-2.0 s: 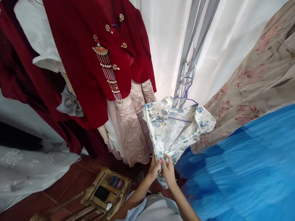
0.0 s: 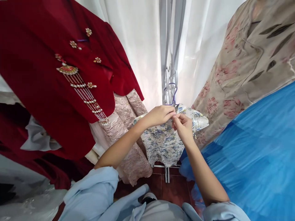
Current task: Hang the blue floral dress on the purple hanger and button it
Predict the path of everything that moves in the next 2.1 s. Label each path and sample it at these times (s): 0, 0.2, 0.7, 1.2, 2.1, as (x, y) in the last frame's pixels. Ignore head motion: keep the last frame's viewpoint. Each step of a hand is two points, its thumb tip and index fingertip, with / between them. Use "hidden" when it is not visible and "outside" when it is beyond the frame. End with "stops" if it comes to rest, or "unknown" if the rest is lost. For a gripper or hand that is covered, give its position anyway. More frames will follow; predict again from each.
blue floral dress: (166, 140) (166, 136) (165, 139) (166, 136) (180, 194)
left hand: (175, 113)/(173, 118) (175, 113)/(172, 117) (178, 113)/(173, 117) (152, 94)/(149, 99) unknown
right hand: (173, 116)/(173, 122) (172, 117)/(173, 124) (172, 118)/(173, 124) (168, 158)/(167, 160) (184, 176)/(185, 180)

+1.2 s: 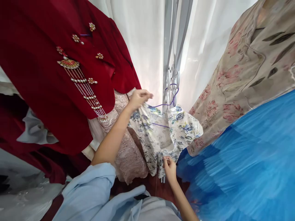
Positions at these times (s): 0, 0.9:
blue floral dress: (164, 136) (174, 194)
right hand: (165, 158)/(163, 160) (179, 177)/(180, 181)

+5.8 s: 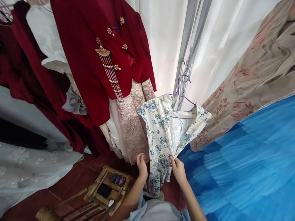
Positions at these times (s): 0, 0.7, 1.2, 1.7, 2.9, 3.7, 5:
blue floral dress: (166, 135) (174, 130) (173, 132) (174, 131) (179, 135) (178, 135) (174, 144)
left hand: (145, 154)/(148, 154) (169, 165)/(171, 166) (167, 166)/(170, 165) (169, 170)/(170, 170) (175, 168)/(174, 168) (185, 102)/(185, 105) (172, 146)/(171, 149)
right hand: (170, 157)/(173, 166) (175, 160)/(174, 165) (173, 159)/(176, 168) (171, 163)/(170, 172) (175, 99)/(174, 104) (177, 109)/(174, 117) (156, 155)/(156, 154)

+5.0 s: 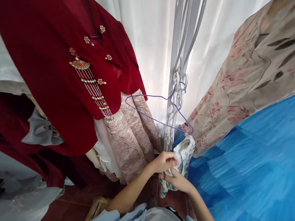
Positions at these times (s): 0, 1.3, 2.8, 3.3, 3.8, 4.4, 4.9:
blue floral dress: (181, 161) (155, 140) (178, 188) (169, 154) (170, 145) (171, 144) (171, 142)
purple wire hanger: (164, 109) (164, 109) hidden (183, 117) stops
left hand: (181, 166)/(179, 168) (123, 111)/(123, 112) unknown
right hand: (162, 178)/(162, 177) (189, 119)/(188, 121) (204, 150)/(199, 151) (204, 213)/outside (180, 174)/(176, 173) (172, 173)/(175, 182) (175, 161)/(175, 168)

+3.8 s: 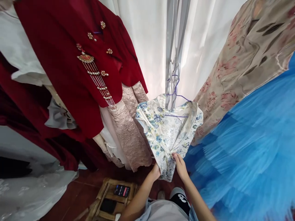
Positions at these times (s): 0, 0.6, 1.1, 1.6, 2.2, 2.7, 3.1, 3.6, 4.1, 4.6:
blue floral dress: (167, 132) (169, 131) (167, 129) (169, 135) (166, 140) (167, 128) (167, 126) (160, 126) (161, 163) (182, 170)
right hand: (174, 155)/(172, 155) (168, 155)/(171, 162) (170, 144)/(169, 149) (173, 95)/(172, 100) (175, 101)/(173, 103) (176, 108)/(174, 115) (168, 123)/(166, 128) unknown

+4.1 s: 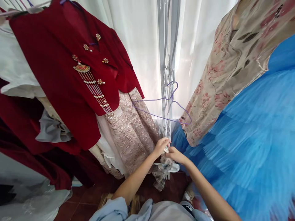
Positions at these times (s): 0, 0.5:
blue floral dress: (164, 169) (186, 173)
left hand: (171, 142)/(170, 144) (158, 161)/(162, 160)
right hand: (161, 154)/(163, 153) (199, 155)/(197, 158)

